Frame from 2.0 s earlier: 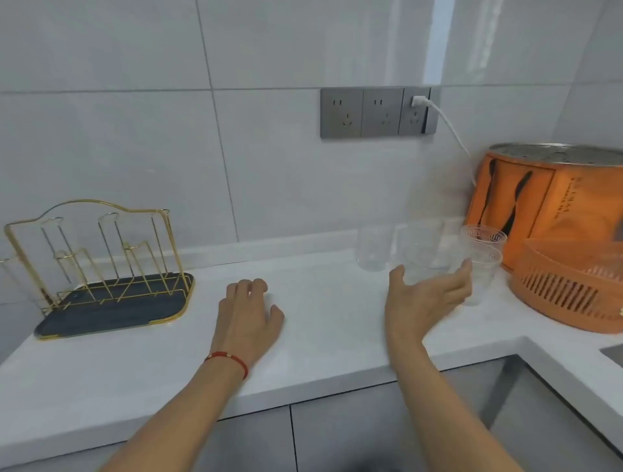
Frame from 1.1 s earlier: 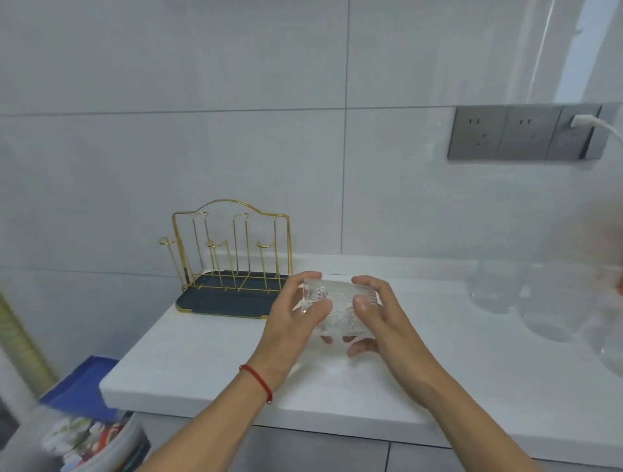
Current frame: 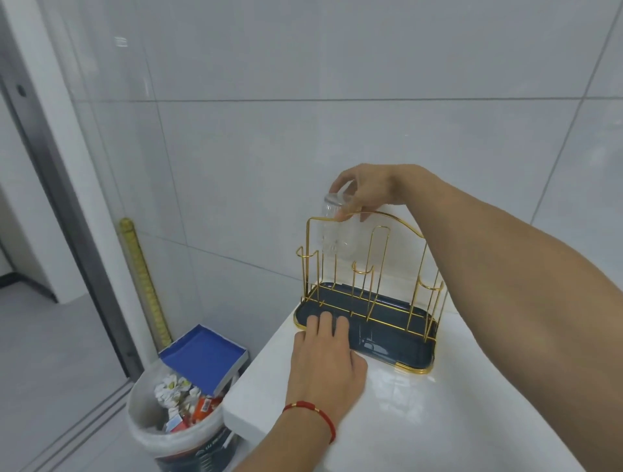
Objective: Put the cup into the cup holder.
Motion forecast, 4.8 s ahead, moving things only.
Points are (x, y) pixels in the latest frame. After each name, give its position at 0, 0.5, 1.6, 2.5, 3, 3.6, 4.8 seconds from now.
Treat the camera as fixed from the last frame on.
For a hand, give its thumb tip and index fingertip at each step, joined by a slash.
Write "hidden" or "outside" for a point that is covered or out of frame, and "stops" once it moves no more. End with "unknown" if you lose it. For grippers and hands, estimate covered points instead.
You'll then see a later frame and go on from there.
clear textured glass cup: (340, 224) (332, 244) stops
clear textured glass cup: outside outside outside outside (593, 393) (431, 190) (380, 255)
left hand: (352, 347)/(345, 324) (348, 348)/(342, 328) (617, 466)/(607, 431) outside (472, 372)/(468, 360) (397, 373)/(384, 350) (402, 380)/(398, 362)
right hand: (336, 220)/(332, 196) (338, 223)/(326, 208) outside outside outside (427, 190)/(442, 155) (523, 246)/(510, 229)

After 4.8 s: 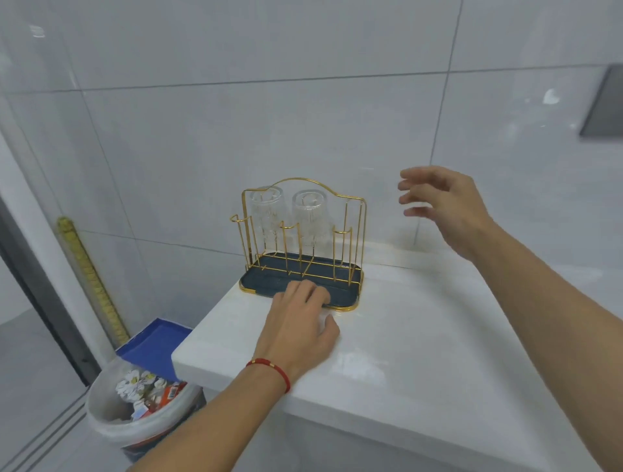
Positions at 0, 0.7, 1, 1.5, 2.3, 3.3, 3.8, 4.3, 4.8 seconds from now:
clear textured glass cup: outside outside outside (599, 372) (441, 190) (351, 219) stops
clear textured glass cup: outside outside outside outside outside outside outside outside (524, 311)
left hand: (330, 315)/(327, 302) (566, 384)/(568, 351) (575, 389)/(570, 353) (613, 370)/(576, 318) (368, 318)/(356, 299) (357, 320)/(353, 307) (359, 328)/(358, 311) (488, 339)/(470, 318) (510, 352)/(480, 276)
right hand: (412, 194)/(402, 181) outside outside (556, 401)/(582, 320) (444, 181)/(453, 156) (354, 220)/(347, 184) (486, 281)/(477, 269) (602, 297)/outside (503, 345)/(517, 281)

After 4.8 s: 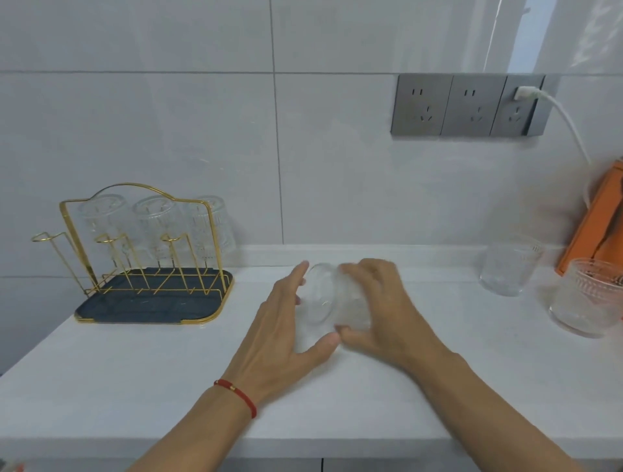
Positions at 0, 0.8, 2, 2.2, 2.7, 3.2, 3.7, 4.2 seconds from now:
clear textured glass cup: (334, 295) (180, 299) (68, 257) (67, 265) (74, 265) stops
clear textured glass cup: (509, 266) (509, 266) (509, 266) (509, 266) (509, 266) (509, 266) (503, 264) (351, 292)
left hand: (334, 334)/(309, 268) (139, 316)/(147, 297) (150, 343)/(152, 319) (150, 343)/(152, 318) (143, 341)/(145, 332) (350, 279)/(328, 315) (373, 313)/(360, 306) (359, 291)/(323, 244)
right hand: (339, 327)/(342, 267) (212, 279)/(224, 243) (28, 250)/(63, 212) (26, 257)/(65, 219) (220, 311)/(197, 297) (459, 301)/(493, 279) (476, 272)/(524, 279) (351, 321)/(362, 267)

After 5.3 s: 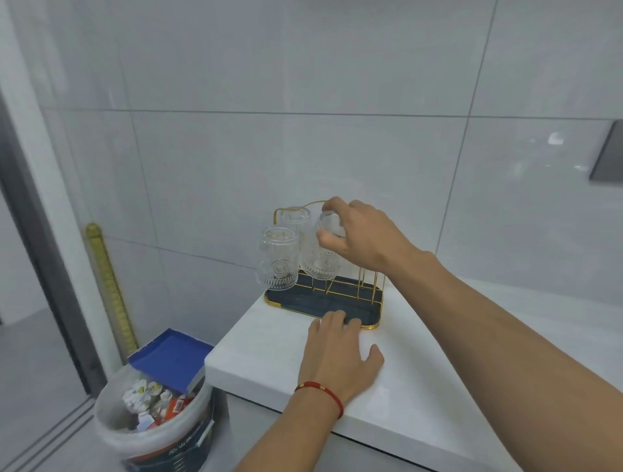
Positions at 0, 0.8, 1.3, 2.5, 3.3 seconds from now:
clear textured glass cup: (326, 248) (320, 268) stops
clear textured glass cup: outside outside outside (517, 351) (368, 258)
left hand: (374, 344)/(355, 330) (392, 348)/(380, 331) (610, 382)/(586, 356) (543, 343)/(517, 304) (396, 352)/(375, 359)
right hand: (319, 230)/(324, 209) (451, 307)/(452, 279) outside (581, 346)/(555, 322) (362, 256)/(383, 214)

